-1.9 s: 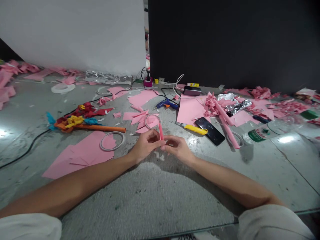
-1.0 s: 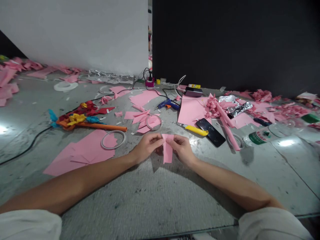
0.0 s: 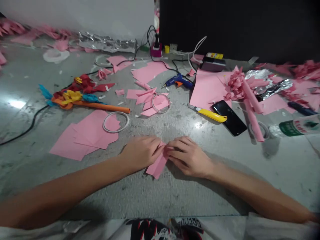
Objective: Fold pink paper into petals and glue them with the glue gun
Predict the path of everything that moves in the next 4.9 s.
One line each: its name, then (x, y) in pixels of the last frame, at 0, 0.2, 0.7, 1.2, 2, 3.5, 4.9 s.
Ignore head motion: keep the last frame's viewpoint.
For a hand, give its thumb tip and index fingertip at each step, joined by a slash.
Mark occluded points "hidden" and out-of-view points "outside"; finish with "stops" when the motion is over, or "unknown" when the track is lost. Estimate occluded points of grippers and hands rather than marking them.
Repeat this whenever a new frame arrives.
small folded pink paper petal: (158, 162) (160, 166) (163, 163) (165, 162) stops
left hand: (163, 146)/(157, 149) (163, 148)/(158, 149) (157, 152)/(164, 151) (155, 160)/(163, 155) (159, 158)/(165, 154) (157, 163)/(164, 154) (157, 162)/(165, 153)
right hand: (170, 158)/(165, 156) (171, 163)/(166, 159) (173, 160)/(169, 161) (174, 157)/(171, 162) (175, 155)/(171, 155) stops

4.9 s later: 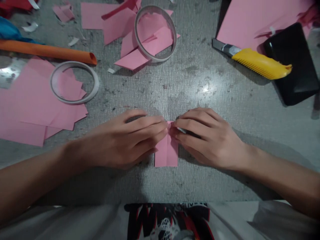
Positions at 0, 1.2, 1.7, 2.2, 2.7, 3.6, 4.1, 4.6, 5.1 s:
small folded pink paper petal: (166, 146) (166, 147) (168, 144) (173, 142) stops
left hand: (154, 146)/(165, 133) (154, 143)/(164, 137) (156, 138)/(165, 132) (157, 143)/(166, 130) (157, 140)/(165, 131) (158, 141)/(164, 131) (154, 139)/(166, 131) (155, 138)/(166, 130) (158, 140)/(165, 129)
right hand: (182, 137)/(175, 140) (180, 138)/(171, 137) (179, 138)/(175, 123) (178, 140)/(172, 127) (181, 140)/(170, 135) (181, 143)/(169, 137) (180, 144)/(169, 139) (181, 143)/(171, 138) (184, 135)/(175, 131)

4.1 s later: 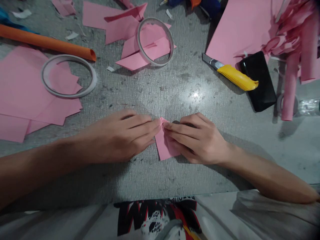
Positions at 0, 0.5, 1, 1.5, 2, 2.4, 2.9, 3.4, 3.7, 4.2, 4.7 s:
small folded pink paper petal: (165, 141) (165, 141) (166, 140) (166, 141) (165, 140) (166, 141) (166, 140) (166, 140) (165, 140) (165, 129) (167, 125)
left hand: (150, 136)/(161, 130) (150, 135)/(161, 129) (153, 137)/(160, 128) (152, 137)/(160, 129) (152, 137)/(159, 131) (151, 135)/(161, 129) (153, 137)/(160, 129) (150, 135)/(160, 130) (150, 136)/(159, 131) (152, 142)/(154, 135) (150, 134)/(155, 128)
right hand: (174, 141)/(164, 137) (174, 140)/(165, 135) (177, 133)/(170, 129) (176, 133)/(166, 129) (176, 133)/(166, 129) (177, 133)/(167, 129) (177, 134)/(167, 132) (177, 137)/(168, 135) (175, 138)/(171, 134) (169, 143)/(172, 139) (174, 134)/(172, 132)

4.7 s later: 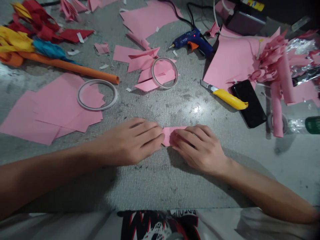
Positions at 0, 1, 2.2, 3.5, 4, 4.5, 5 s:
left hand: (156, 143)/(161, 138) (156, 137)/(162, 132) (159, 142)/(172, 128) (162, 144)/(172, 131) (160, 144)/(172, 131) (162, 145)/(172, 130) (159, 140)/(169, 130)
right hand: (177, 144)/(175, 143) (173, 149)/(171, 141) (173, 151)/(169, 143) (173, 151)/(170, 144) (174, 152)/(171, 144) (173, 152)/(170, 144) (174, 148)/(172, 137)

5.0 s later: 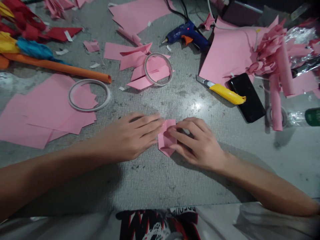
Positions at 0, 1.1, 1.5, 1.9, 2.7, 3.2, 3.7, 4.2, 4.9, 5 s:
right hand: (171, 147)/(169, 135) (172, 142)/(169, 127) (172, 141)/(167, 128) (175, 143)/(165, 136) (176, 143)/(164, 140) (175, 143)/(166, 139) (175, 143)/(165, 140) (175, 143)/(164, 140) (176, 141)/(163, 135) (176, 140)/(163, 135)

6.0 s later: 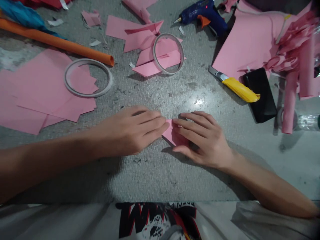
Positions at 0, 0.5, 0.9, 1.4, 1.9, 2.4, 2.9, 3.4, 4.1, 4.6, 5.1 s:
small folded pink paper petal: (173, 133) (170, 127) (172, 127) (176, 125) (174, 117) (173, 118) (171, 121) (174, 117) (176, 125) (177, 131) (172, 137)
left hand: (157, 134)/(168, 129) (158, 127)/(155, 127) (161, 133)/(154, 132) (159, 126)/(157, 122) (156, 120)/(158, 123) (167, 125)/(171, 100) (167, 131)/(170, 113) (162, 120)/(161, 118) (167, 128)/(163, 131) (167, 132)/(164, 136) (162, 134)/(160, 139)
right hand: (172, 150)/(172, 133) (175, 146)/(177, 137) (188, 130)/(179, 129) (196, 132)/(188, 128) (189, 126)/(189, 120) (188, 128)/(190, 110) (185, 128)/(185, 125) (188, 127)/(186, 125) (186, 128)/(185, 129) (181, 135)/(177, 134) (181, 141)/(175, 139)

